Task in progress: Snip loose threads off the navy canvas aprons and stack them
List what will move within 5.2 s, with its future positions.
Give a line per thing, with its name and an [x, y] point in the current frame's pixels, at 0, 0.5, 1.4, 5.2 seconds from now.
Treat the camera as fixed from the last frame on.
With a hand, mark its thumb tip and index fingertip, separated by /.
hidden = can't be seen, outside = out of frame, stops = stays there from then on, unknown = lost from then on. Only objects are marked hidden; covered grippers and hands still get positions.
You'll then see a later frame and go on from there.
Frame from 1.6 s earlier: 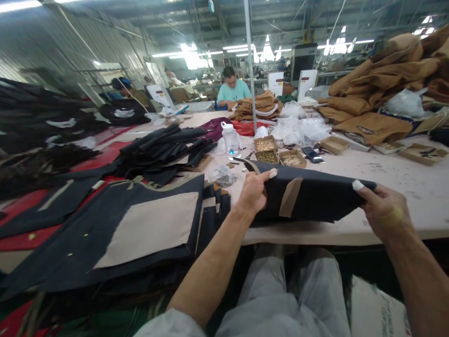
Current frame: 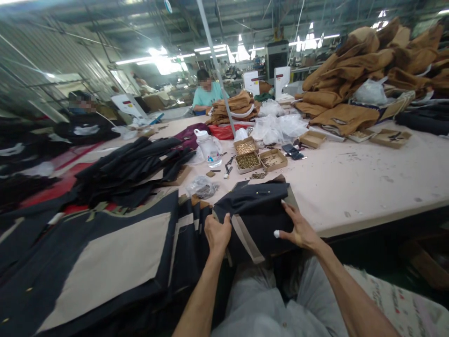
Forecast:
left hand: [229, 213]/[220, 211] [293, 215]/[293, 212] [268, 223]/[273, 216] [270, 224]/[271, 217]
right hand: [279, 232]/[284, 202] [279, 237]/[276, 222] [290, 219]/[293, 203] [326, 263]/[326, 265]

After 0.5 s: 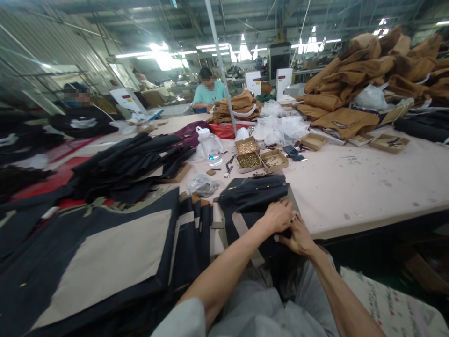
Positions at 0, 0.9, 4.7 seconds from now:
left hand: [293, 216]/[294, 213] [268, 223]/[273, 216] [271, 224]/[271, 217]
right hand: [279, 237]/[277, 222] [290, 220]/[294, 204] [325, 264]/[325, 266]

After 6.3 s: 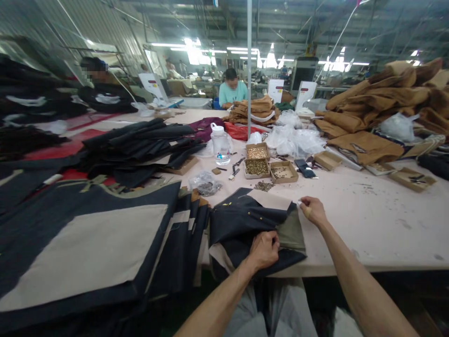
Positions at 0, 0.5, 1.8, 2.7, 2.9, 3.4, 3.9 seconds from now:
navy canvas apron with tan pockets: [253, 227] [251, 230] [248, 236] [251, 227] [255, 228] [258, 230] [256, 224]
left hand: [277, 245]/[279, 246] [274, 247]/[276, 248] [279, 257]/[282, 253] [284, 249]/[282, 246] [290, 251]/[288, 242] [300, 275]/[294, 261] [279, 232]/[271, 236]
right hand: [301, 205]/[299, 203] [278, 187]/[277, 186] unknown

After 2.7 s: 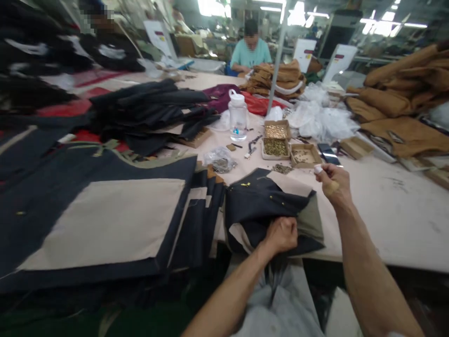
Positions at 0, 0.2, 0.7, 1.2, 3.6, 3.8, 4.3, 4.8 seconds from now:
navy canvas apron with tan pockets: [269, 209] [274, 211] [278, 213] [278, 208] [269, 206] [271, 207] [266, 211] [267, 218]
left hand: [304, 236]/[301, 232] [311, 239]/[308, 229] [320, 264]/[315, 250] [302, 220]/[293, 222] [277, 198]/[279, 198] [283, 206]/[288, 207] [280, 220]/[283, 216] [288, 226]/[286, 226]
right hand: [317, 172]/[316, 173] [340, 230]/[338, 231] [340, 250]/[332, 247] [336, 243]/[330, 239] [310, 225]/[309, 227] [307, 223]/[304, 224] [297, 231]/[295, 227] [298, 228]/[298, 228]

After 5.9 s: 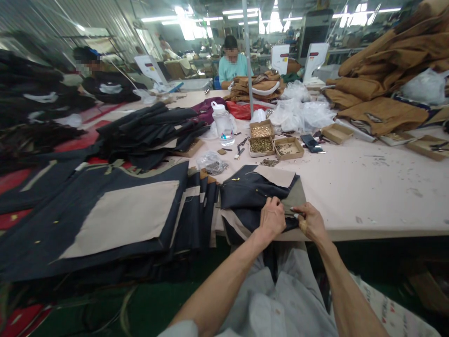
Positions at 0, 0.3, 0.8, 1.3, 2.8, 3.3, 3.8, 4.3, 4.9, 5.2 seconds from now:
left hand: [284, 213]/[285, 213] [285, 215]/[286, 216] [287, 210]/[283, 210] [288, 213]/[280, 204] [281, 214]/[278, 205] [283, 212]/[282, 208] [284, 212]/[284, 210] stops

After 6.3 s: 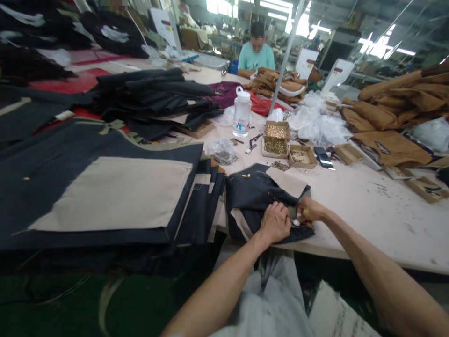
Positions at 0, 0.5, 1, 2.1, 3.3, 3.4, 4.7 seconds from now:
right hand: [298, 225]/[301, 222] [300, 227]/[299, 229] [289, 171]/[285, 169] [285, 168]/[284, 171] [296, 221]/[295, 227] [297, 221]/[295, 228] [298, 217]/[293, 220]

